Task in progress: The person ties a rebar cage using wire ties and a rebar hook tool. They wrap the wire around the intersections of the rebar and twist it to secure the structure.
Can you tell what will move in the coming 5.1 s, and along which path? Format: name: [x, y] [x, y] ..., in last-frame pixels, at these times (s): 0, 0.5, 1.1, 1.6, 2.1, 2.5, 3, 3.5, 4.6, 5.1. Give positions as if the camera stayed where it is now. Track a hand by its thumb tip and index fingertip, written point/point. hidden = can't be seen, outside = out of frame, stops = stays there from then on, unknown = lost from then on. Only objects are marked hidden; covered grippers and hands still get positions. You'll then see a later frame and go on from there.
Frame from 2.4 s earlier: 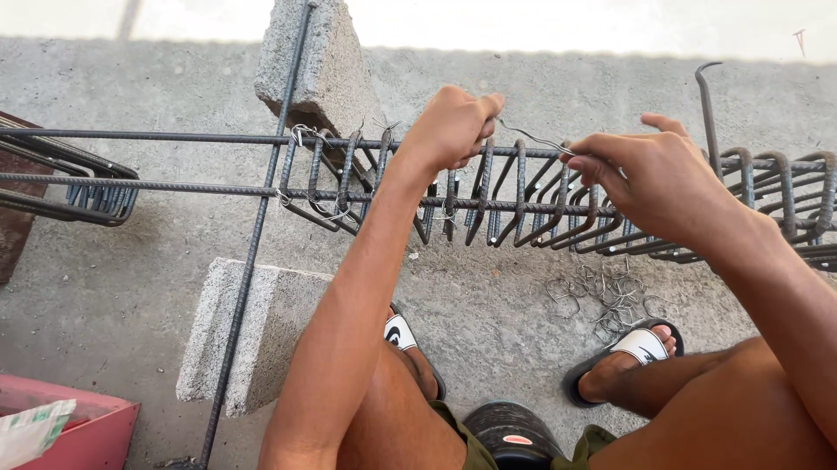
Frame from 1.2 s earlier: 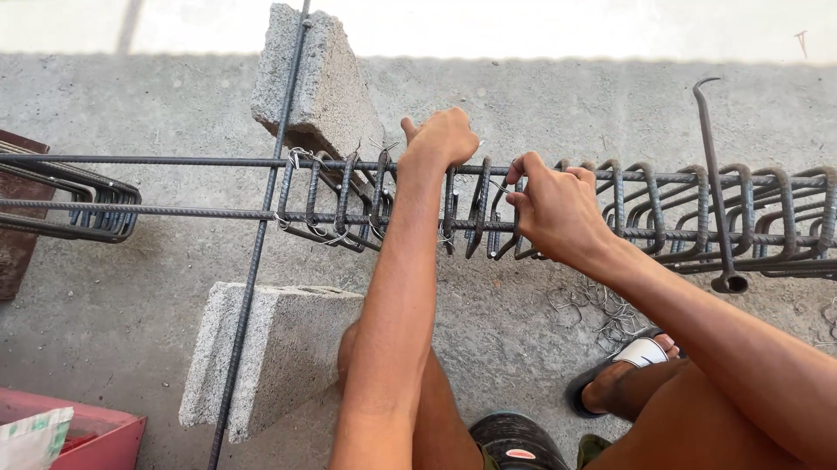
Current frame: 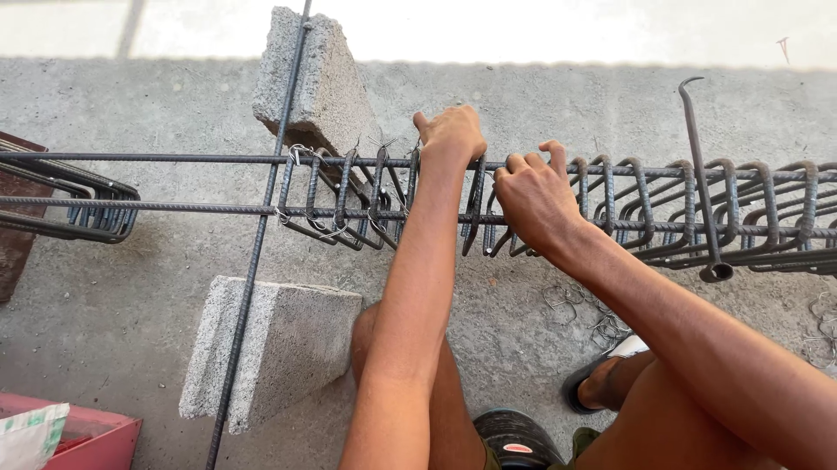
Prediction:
metal rebar hook tool: [702, 183] [702, 183] [702, 183] [702, 183] [702, 183] [702, 183] [702, 183] [697, 183] [574, 256] [529, 238]
thin wire tie: hidden [498, 148] [498, 167] [504, 167] [502, 160] [499, 152] hidden hidden [487, 158] [488, 154]
left hand: [460, 143]/[465, 140] [481, 121]/[484, 125] [492, 179]/[469, 131] [500, 179]/[466, 128] [487, 158]/[469, 134] [491, 155]/[474, 141] [482, 154]/[467, 156] [503, 161]/[471, 147] [498, 159]/[482, 147] [500, 156]/[484, 145]
right hand: [505, 185]/[511, 187] [523, 169]/[512, 162] [509, 163]/[515, 163] [513, 167]/[505, 160] [508, 161]/[501, 145] [523, 148]/[519, 120] [688, 169]/[703, 186] [693, 209]/[713, 219] [630, 254]/[655, 248] [588, 252]/[592, 223]

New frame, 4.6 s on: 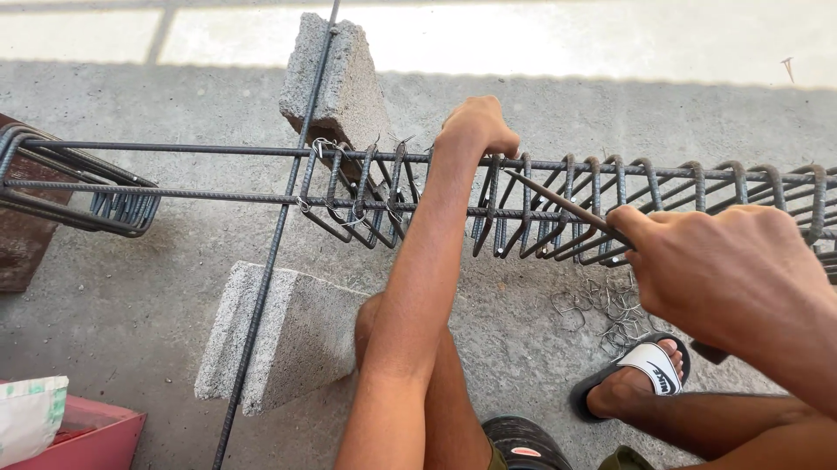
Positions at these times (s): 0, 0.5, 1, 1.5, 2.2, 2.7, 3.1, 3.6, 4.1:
metal rebar hook tool: [595, 222] [558, 209] [547, 212] [556, 223] [560, 233] [570, 246] [576, 256] [570, 265] [552, 260]
left hand: [509, 159]/[493, 148] [511, 156]/[496, 146] [515, 155]/[497, 147] [514, 151]/[504, 142] [517, 160]/[496, 145] [515, 146]/[492, 148] [501, 144]/[489, 150] [495, 148]/[489, 155] [493, 140]/[487, 148]
right hand: [639, 245]/[664, 240] [599, 244]/[603, 216] [575, 245]/[586, 256] [594, 269]/[578, 219] [589, 264]/[583, 221] [583, 285]/[597, 270] [589, 297]/[584, 287] [596, 300]/[568, 290] [577, 298]/[560, 286]

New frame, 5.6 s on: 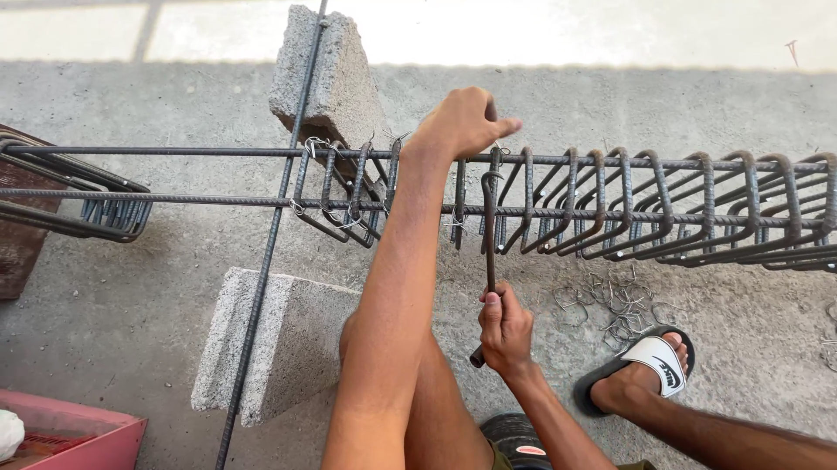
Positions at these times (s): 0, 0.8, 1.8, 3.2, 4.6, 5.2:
metal rebar hook tool: [490, 255] [495, 240] [530, 230] [562, 247] [552, 248] [511, 251]
thin wire tie: [497, 151] [472, 143] [477, 145] [509, 152] stops
left hand: [511, 129]/[493, 132] [474, 111]/[465, 114] [482, 113]/[474, 116] [518, 140]/[504, 144] stops
right hand: [492, 293]/[479, 301] [488, 271]/[480, 277] [518, 263]/[505, 268] [581, 271]/[554, 281] [578, 273]/[552, 286] [527, 284]/[510, 299]

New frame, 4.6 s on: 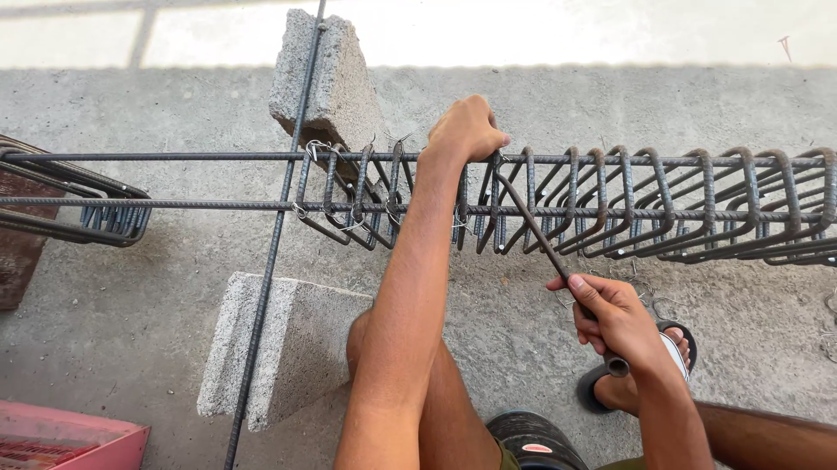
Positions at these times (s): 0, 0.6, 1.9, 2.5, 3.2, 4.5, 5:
metal rebar hook tool: [549, 253] [507, 257] [485, 236] [475, 237] [524, 279] [752, 274] [735, 292]
thin wire tie: [497, 157] [499, 158] [468, 143] [473, 143] [469, 143] [500, 166] [500, 166]
left hand: [501, 142]/[492, 147] [508, 142]/[495, 147] [459, 115]/[450, 118] [466, 115]/[456, 116] [465, 114]/[457, 120] [557, 322]/[564, 336] [582, 313]/[593, 294]
right hand: [576, 278]/[550, 291] [526, 289]/[509, 305] [497, 257]/[478, 270] [484, 259]/[463, 269] [525, 305]/[503, 305] [737, 331]/[703, 332] [728, 351]/[698, 350]

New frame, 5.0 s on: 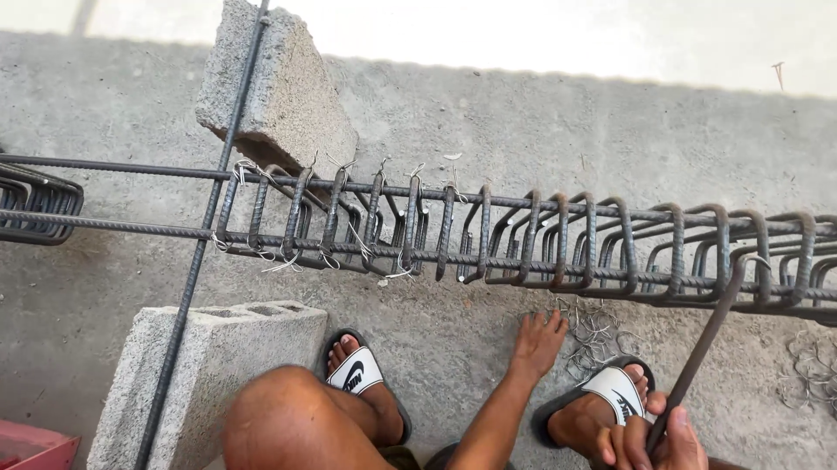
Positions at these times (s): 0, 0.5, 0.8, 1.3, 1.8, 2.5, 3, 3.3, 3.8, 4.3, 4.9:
metal rebar hook tool: [697, 355] [690, 358] [648, 348] [622, 334] [656, 241] [637, 225] [647, 223] stops
left hand: [550, 336]/[564, 316] [550, 339]/[550, 340] [550, 347]/[554, 348] [554, 359]/[554, 355] [565, 355]/[565, 353] [562, 343]/[567, 342] [568, 331]/[556, 347] [562, 341]/[559, 334] [567, 358]/[579, 354] [550, 370]/[575, 366] [605, 418]/[608, 415]
right hand: [686, 410]/[654, 406] [682, 419]/[646, 415] [655, 401]/[614, 394] [624, 390]/[599, 383] [652, 295]/[664, 259] [666, 287]/[673, 260] [672, 303]/[671, 285] [673, 305]/[671, 287] [681, 307]/[678, 291] [680, 303]/[678, 286] [723, 322]/[719, 294]

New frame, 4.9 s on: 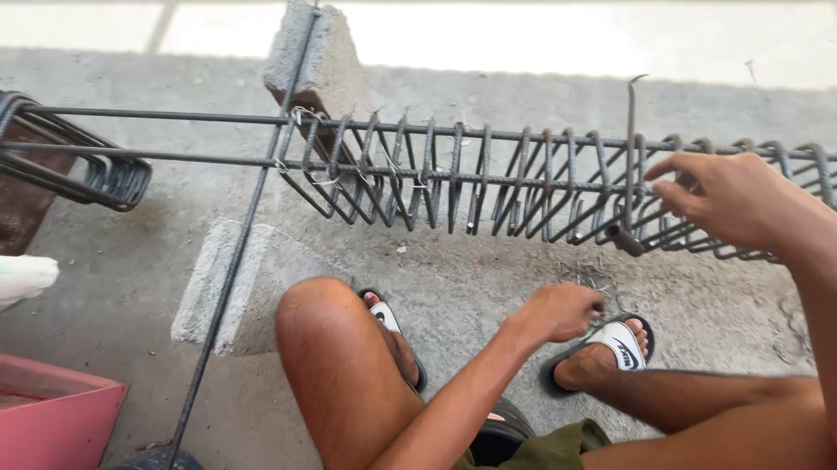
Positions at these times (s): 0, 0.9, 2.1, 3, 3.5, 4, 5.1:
thin wire tie: [565, 254] [558, 140] [548, 126] [526, 125] [536, 114] [515, 147] [532, 177]
left hand: [593, 312]/[596, 315] [558, 170]/[566, 166] [539, 124]/[528, 138] [536, 119]/[524, 125] [526, 90]/[526, 118] [520, 127]/[513, 165] [538, 160]/[496, 192]
right hand: [664, 185]/[663, 176] [577, 148]/[560, 137] [542, 158]/[537, 144] [521, 152]/[518, 158] [526, 144]/[532, 135] [534, 179]/[538, 170] [540, 186]/[571, 217]

